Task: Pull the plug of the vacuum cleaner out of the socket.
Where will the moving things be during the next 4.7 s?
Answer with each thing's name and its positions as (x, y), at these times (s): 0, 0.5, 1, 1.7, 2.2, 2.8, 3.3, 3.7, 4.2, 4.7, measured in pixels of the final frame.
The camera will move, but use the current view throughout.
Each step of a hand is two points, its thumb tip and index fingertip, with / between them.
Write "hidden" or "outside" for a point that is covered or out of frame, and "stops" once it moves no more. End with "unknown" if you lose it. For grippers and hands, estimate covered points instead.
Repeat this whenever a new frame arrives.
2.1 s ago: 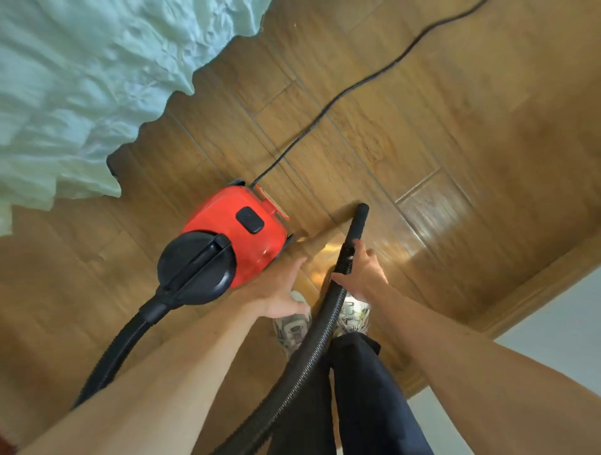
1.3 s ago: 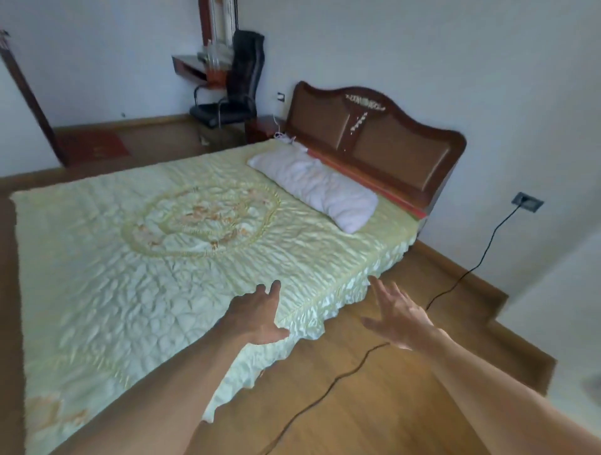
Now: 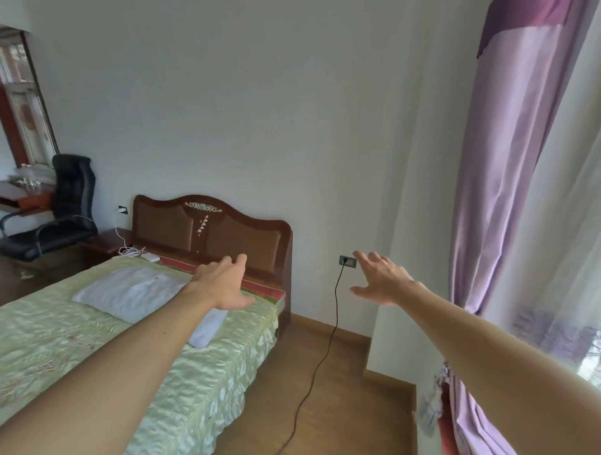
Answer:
left hand: (256, 295)/(244, 255) (305, 259)/(296, 226) (310, 229)/(308, 207) (325, 216)/(322, 203) (330, 219)/(327, 206) (329, 239)/(328, 231) (331, 277)/(329, 271) (338, 284)/(335, 278) (339, 287)/(340, 285) (340, 287)/(340, 283)
right hand: (349, 285)/(355, 250) (377, 257)/(383, 229) (374, 235)/(381, 214) (369, 216)/(373, 203) (366, 220)/(369, 210) (355, 239)/(359, 233) (348, 262)/(352, 259) (342, 265)/(347, 265) stops

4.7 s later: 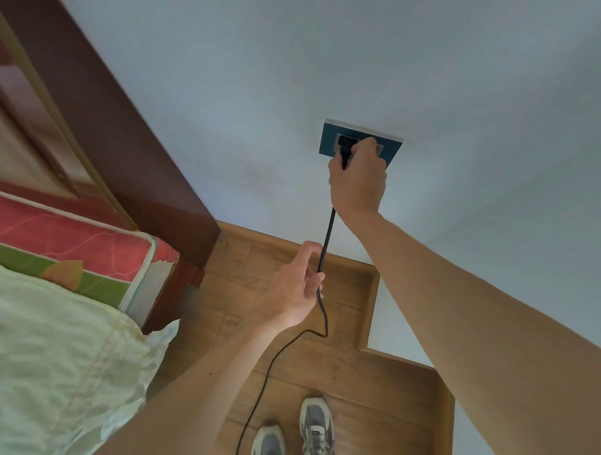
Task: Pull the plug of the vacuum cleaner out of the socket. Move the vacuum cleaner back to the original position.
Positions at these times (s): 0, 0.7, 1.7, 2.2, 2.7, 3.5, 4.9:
black power plug with cord: (346, 147) (314, 201) (80, 219) outside outside hidden hidden
left hand: (323, 273)/(324, 250) (309, 342)/(315, 319) (187, 364)/(171, 331) outside outside unknown
right hand: (341, 153)/(353, 151) (310, 208)/(320, 205) (89, 226)/(104, 210) outside outside unknown

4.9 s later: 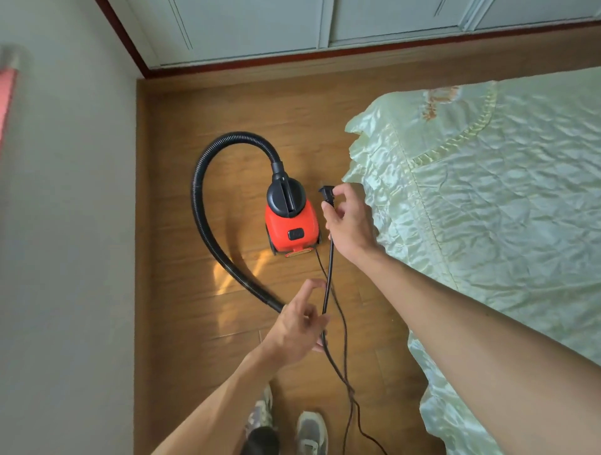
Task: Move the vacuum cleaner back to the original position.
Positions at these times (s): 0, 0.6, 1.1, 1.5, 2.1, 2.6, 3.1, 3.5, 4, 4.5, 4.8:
black power plug with cord: (327, 194) (268, 134) (268, 119) (274, 116) (284, 145) (279, 165) (280, 171) (279, 172) stops
left hand: (322, 314)/(328, 290) (273, 234)/(276, 211) (276, 210)/(278, 192) (283, 198)/(285, 178) (292, 210)/(295, 193) (291, 219)/(291, 208) (290, 225)/(291, 213) (292, 228)/(288, 221) (251, 221)/(230, 219) (208, 224)/(191, 214) (205, 218)/(198, 211)
right hand: (325, 201)/(330, 198) (267, 141)/(270, 137) (268, 126)/(270, 120) (274, 122)/(277, 119) (284, 150)/(285, 145) (278, 170)/(280, 166) (280, 176)/(283, 173) (279, 175)/(282, 173) (274, 185)/(286, 176) (276, 185)/(286, 177) (279, 185)/(286, 181)

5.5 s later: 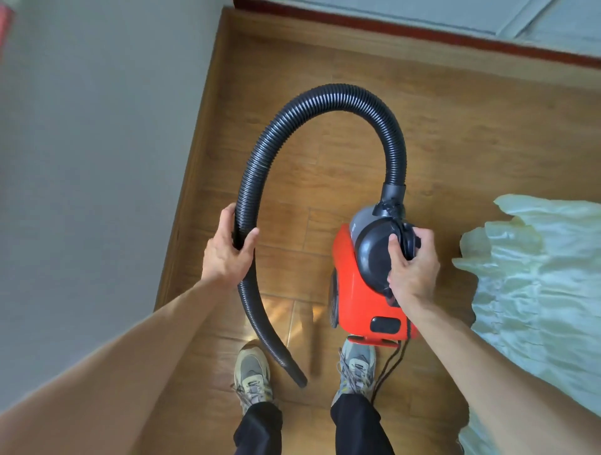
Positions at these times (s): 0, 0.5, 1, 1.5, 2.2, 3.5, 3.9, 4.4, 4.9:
red and black vacuum cleaner: (372, 280) (591, 154) hidden hidden hidden hidden hidden hidden hidden
black power plug with cord: (394, 210) outside hidden hidden hidden hidden hidden hidden hidden
black ribbed vacuum hose: (258, 164) outside hidden hidden hidden hidden hidden hidden hidden
left hand: (256, 228)/(238, 204) outside unknown
right hand: (393, 235)/(401, 235) outside unknown

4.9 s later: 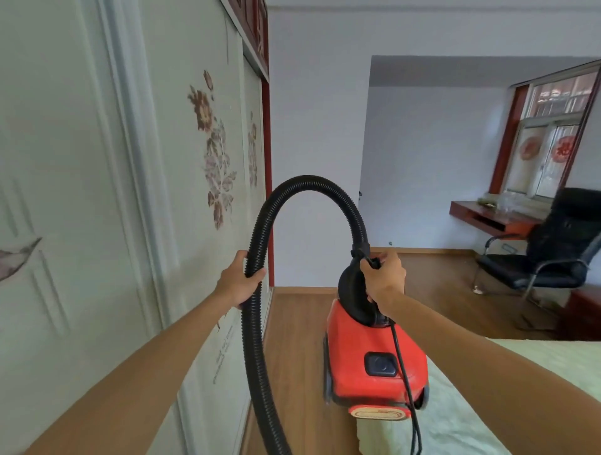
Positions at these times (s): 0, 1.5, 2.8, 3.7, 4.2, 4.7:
red and black vacuum cleaner: (373, 342) (337, 233) (323, 218) (312, 254) (313, 274) (314, 287)
black power plug with cord: hidden hidden hidden (313, 244) (314, 266) (315, 277)
black ribbed vacuum hose: (254, 258) (287, 199) (290, 199) (286, 244) (289, 266) (293, 273)
left hand: (267, 267)/(255, 258) (292, 202)/(286, 197) (293, 200)/(289, 198) (288, 245)/(284, 244) (291, 269)/(287, 267) (294, 279)/(291, 277)
right hand: (365, 261)/(375, 263) (337, 205)/(341, 204) (323, 202)/(325, 202) (313, 246)/(316, 246) (314, 268)/(316, 268) (315, 278)/(317, 279)

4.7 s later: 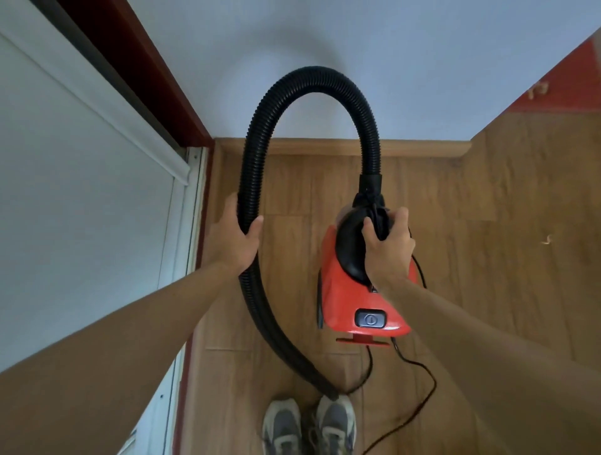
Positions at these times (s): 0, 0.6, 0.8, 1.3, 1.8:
red and black vacuum cleaner: (364, 277) (362, 252) (357, 254) stops
black power plug with cord: (373, 205) (370, 192) (363, 199) (363, 196) (366, 200)
black ribbed vacuum hose: (253, 169) (266, 157) (267, 160) (268, 162) (259, 166)
left hand: (260, 213)/(243, 188) (273, 190)/(259, 169) (272, 192)/(257, 172) (274, 196)/(260, 178) (268, 201)/(251, 180)
right hand: (371, 217)/(383, 219) (366, 204)/(375, 205) (358, 210)/(366, 210) (359, 205)/(368, 207) (359, 210)/(374, 210)

